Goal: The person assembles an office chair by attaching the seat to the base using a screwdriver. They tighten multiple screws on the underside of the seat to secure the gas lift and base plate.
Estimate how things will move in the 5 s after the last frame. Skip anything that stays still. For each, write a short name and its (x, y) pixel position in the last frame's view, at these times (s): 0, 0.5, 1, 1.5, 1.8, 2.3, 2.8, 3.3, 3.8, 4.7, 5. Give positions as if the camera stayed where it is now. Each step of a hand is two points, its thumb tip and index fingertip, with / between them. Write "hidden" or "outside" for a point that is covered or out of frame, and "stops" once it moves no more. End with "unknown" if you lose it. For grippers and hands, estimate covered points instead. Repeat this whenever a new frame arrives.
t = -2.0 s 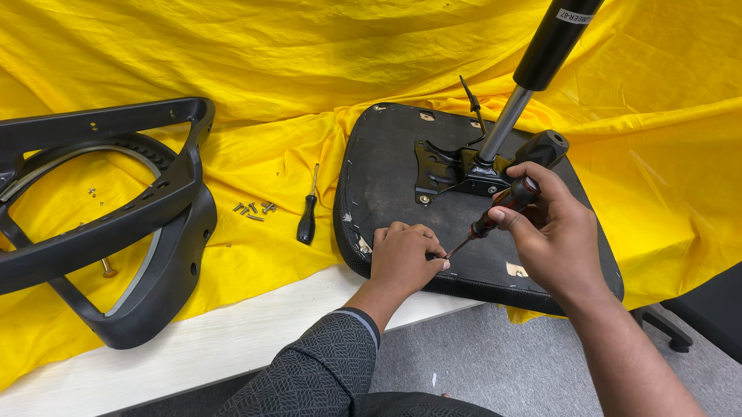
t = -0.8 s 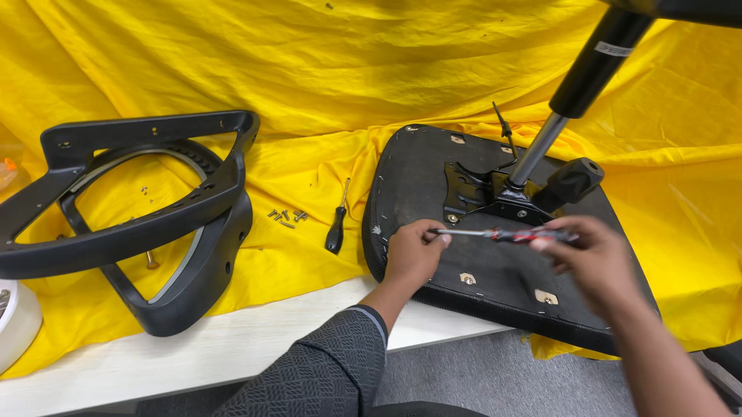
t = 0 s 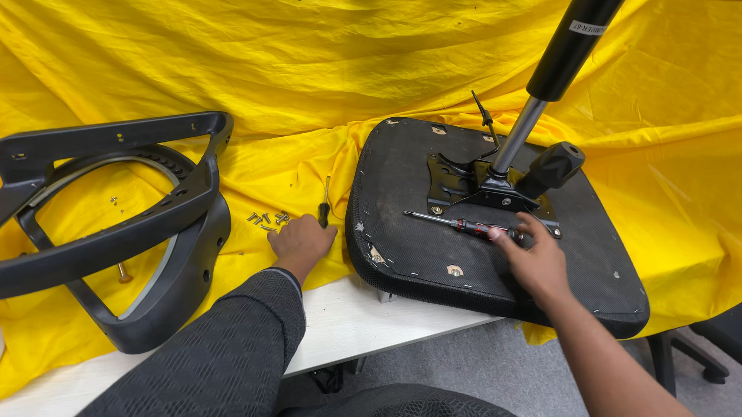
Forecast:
black-handled screwdriver: (323, 214) (450, 238) (556, 228) (535, 230) (523, 223) (496, 219) (492, 211) (504, 210) (495, 210) stops
left hand: (333, 229)/(313, 231) (458, 240)/(468, 269) (452, 277)/(447, 251) (461, 283)/(459, 275) (459, 285)/(459, 272) (517, 196)/(512, 162) (519, 197)/(493, 180) (513, 242)/(503, 212) (518, 238)/(486, 205) (507, 226)/(508, 187) (514, 238)/(493, 205)
right hand: (491, 233)/(522, 214) (447, 255)/(447, 222) (552, 220)/(566, 205) (522, 226)/(548, 208) (510, 220)/(531, 199) (488, 230)/(481, 220) (504, 203)/(516, 158) (518, 199)/(522, 159) (506, 188)/(525, 163) (524, 184)/(522, 155) (507, 183)/(512, 167)

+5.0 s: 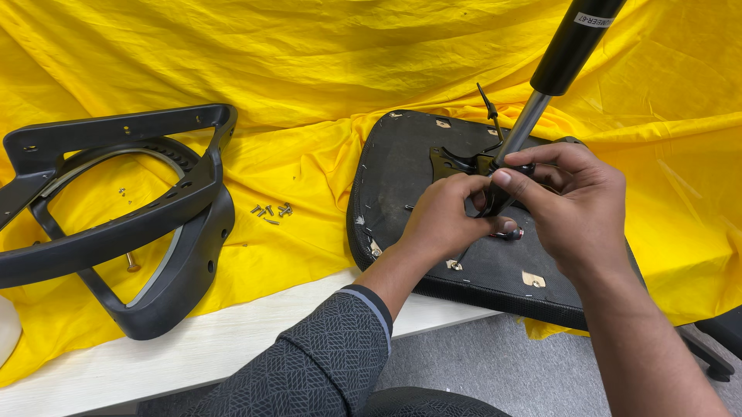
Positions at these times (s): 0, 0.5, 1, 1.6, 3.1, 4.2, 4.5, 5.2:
black-handled screwdriver: (493, 204) (499, 206) (509, 212) (493, 207) (499, 202) stops
left hand: (511, 232)/(491, 199) (515, 232)/(490, 198) (512, 240)/(509, 204) (497, 231)/(499, 205) (505, 227)/(501, 199) (499, 221)/(499, 192) stops
right hand: (505, 177)/(510, 160) (511, 180)/(519, 159) (514, 172)/(550, 170) (518, 185)/(528, 160) (512, 185)/(529, 156) (525, 181)/(526, 147) (528, 183)/(527, 151) (524, 183)/(531, 155)

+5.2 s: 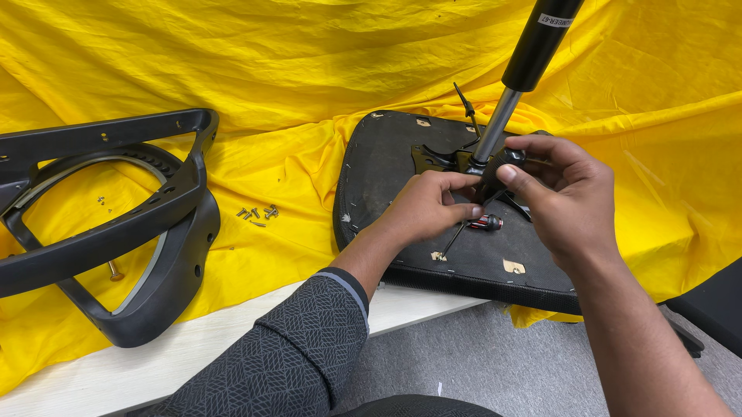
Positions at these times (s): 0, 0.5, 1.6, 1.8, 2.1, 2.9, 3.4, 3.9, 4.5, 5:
left hand: (481, 216)/(482, 182) (486, 222)/(475, 192) (482, 216)/(482, 188) (480, 214)/(482, 186) (482, 216)/(482, 185) (490, 214)/(487, 186) (487, 217)/(478, 193) (495, 216)/(479, 192) (498, 221)/(481, 197) (491, 215)/(482, 191)

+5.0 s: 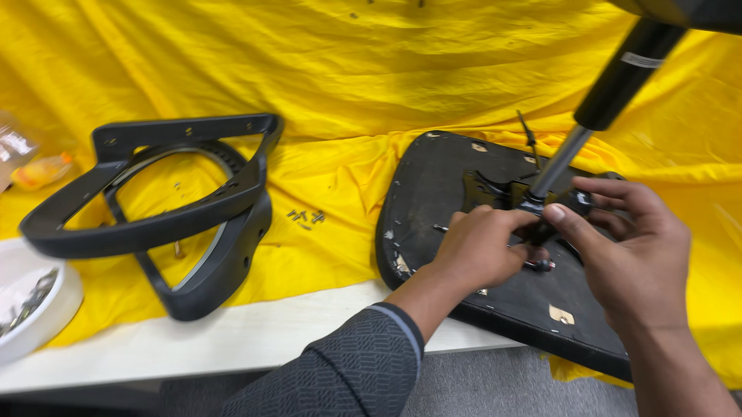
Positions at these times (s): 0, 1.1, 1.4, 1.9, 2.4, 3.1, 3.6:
black-handled screwdriver: (539, 232) (533, 225) (532, 230) (538, 236) (645, 247) (510, 301) (512, 305)
left hand: (545, 255)/(539, 227) (539, 249)/(533, 214) (549, 260)/(530, 213) (557, 265)/(536, 226) (492, 306)/(500, 283) (484, 289)/(488, 282) (484, 293)/(490, 283)
right hand: (554, 213)/(575, 184) (556, 215)/(555, 183) (546, 209)/(575, 187) (535, 208)/(582, 194) (616, 228)/(636, 233) (482, 301)/(499, 300) (485, 312)/(499, 304)

